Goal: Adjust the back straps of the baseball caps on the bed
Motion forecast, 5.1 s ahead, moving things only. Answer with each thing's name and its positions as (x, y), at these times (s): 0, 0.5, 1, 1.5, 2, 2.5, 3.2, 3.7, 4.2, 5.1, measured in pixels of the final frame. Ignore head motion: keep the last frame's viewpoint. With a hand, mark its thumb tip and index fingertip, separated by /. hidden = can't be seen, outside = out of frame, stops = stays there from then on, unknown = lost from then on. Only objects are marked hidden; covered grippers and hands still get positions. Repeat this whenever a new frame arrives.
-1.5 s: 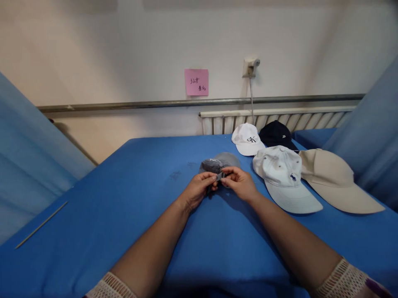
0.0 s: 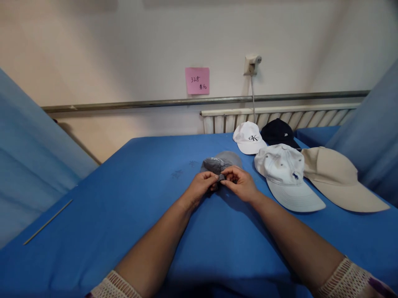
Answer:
left hand: (221, 177)/(217, 184) (223, 177)/(219, 180) (223, 183)/(224, 173) (224, 184)/(223, 179) (222, 183)/(223, 177) (222, 178)/(220, 173) (223, 179)/(221, 173) (221, 178)/(219, 172) (220, 174)/(219, 173) (214, 170)/(214, 173)
right hand: (222, 182)/(222, 176) (221, 184)/(222, 175) (223, 181)/(224, 176) (226, 175)/(230, 173) (232, 172)/(234, 171) (223, 179)/(223, 173) stops

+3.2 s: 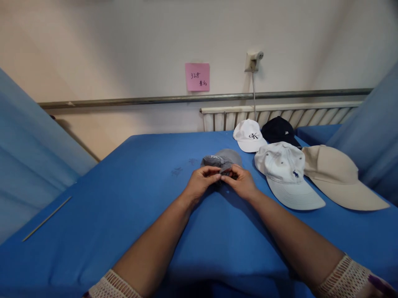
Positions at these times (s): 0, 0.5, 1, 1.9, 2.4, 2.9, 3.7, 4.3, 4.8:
left hand: (222, 177)/(221, 171) (221, 176)/(219, 170) (220, 172)/(219, 170) (214, 168)/(213, 171) (217, 174)/(214, 179) (218, 178)/(214, 181) (219, 175)/(217, 178) (219, 177)/(215, 179) (219, 174)/(215, 175)

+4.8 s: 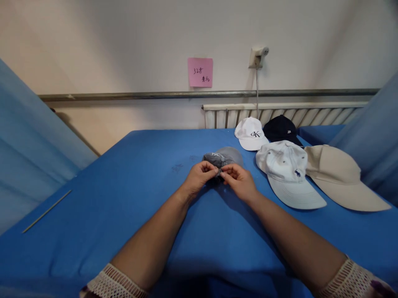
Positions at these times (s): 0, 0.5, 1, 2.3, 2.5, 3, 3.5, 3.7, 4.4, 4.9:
gray baseball cap with white lettering: (221, 161) (222, 162) (223, 163) (223, 164) (223, 166) (223, 172) (223, 176) (223, 177) (215, 193) (215, 201)
left hand: (220, 171)/(216, 172) (226, 180)/(225, 171) (222, 178)/(221, 173) (220, 183)/(222, 176) (219, 184)/(221, 178) (210, 191)/(217, 188) (223, 173)/(221, 163) (220, 172)/(221, 166) (209, 167)/(210, 166) (218, 173)/(221, 169)
right hand: (221, 174)/(222, 171) (225, 170)/(227, 173) (226, 170)/(230, 173) (230, 169)/(229, 173) (231, 167)/(230, 174) (235, 166)/(235, 172) (228, 172)/(226, 170) (224, 176)/(222, 173) (229, 175)/(227, 174) (221, 183)/(221, 175)

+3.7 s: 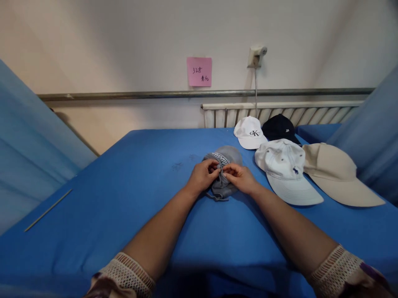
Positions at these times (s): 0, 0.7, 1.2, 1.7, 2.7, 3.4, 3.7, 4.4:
gray baseball cap with white lettering: (222, 175) (214, 190) (214, 198) (214, 207) (212, 200) (213, 200) (213, 199) (212, 192)
left hand: (220, 170)/(220, 164) (209, 165)/(210, 164) (217, 170)/(221, 167) (210, 195)/(212, 195) unknown
right hand: (224, 174)/(221, 171) (228, 172)/(226, 172) (220, 180)/(220, 173) (221, 188)/(218, 180) (220, 186)/(218, 181) (219, 186)/(217, 180) (220, 185)/(218, 180) (220, 178)/(219, 173)

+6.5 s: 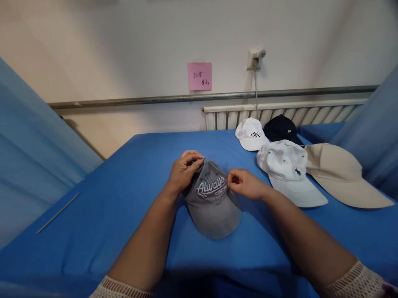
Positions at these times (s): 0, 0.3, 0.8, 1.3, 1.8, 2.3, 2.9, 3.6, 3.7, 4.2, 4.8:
gray baseball cap with white lettering: (213, 199) (217, 205) (225, 199) (226, 201) (226, 198) (227, 197) (226, 192) (230, 203) (229, 203) (229, 201) (229, 198)
left hand: (203, 161)/(205, 160) (215, 169)/(218, 167) (209, 169)/(212, 167) (215, 188)/(218, 189) (203, 162)/(202, 162) (219, 186)/(223, 182) (213, 171)/(211, 172) (213, 176)/(210, 176) (212, 173)/(210, 173) (221, 166)/(223, 162) (217, 164)/(217, 160)
right hand: (230, 185)/(230, 187) (228, 172)/(228, 165) (228, 170)/(228, 166) (225, 175)/(225, 171) (229, 169)/(231, 167) (231, 165)/(233, 169) (234, 164)/(235, 161) (231, 165)/(234, 165) (230, 166)/(233, 166) (237, 162)/(237, 162) (243, 163)/(242, 165)

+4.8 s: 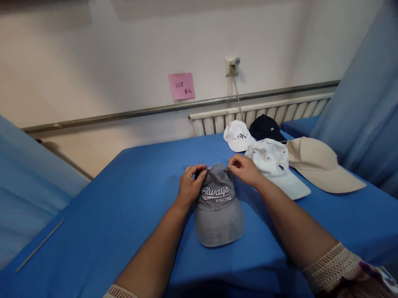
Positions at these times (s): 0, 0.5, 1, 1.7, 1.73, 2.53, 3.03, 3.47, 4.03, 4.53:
gray baseball cap with white lettering: (219, 204) (218, 203) (228, 167) (231, 162) (231, 162) (227, 165) stops
left hand: (205, 171)/(206, 167) (211, 167)/(213, 165) (221, 144)/(222, 142) (224, 139)/(223, 138) (223, 139)/(223, 138) (210, 185)/(212, 186) (187, 139)/(151, 116) (190, 148)/(170, 131) (190, 149)/(173, 130) (195, 151)/(182, 133)
right hand: (230, 167)/(230, 169) (218, 197)/(218, 188) (231, 190)/(224, 188) (241, 184)/(233, 179) (241, 185)/(233, 179) (228, 196)/(215, 192) (247, 130)/(282, 90) (239, 140)/(249, 114) (240, 139)/(250, 115) (237, 142)/(245, 119)

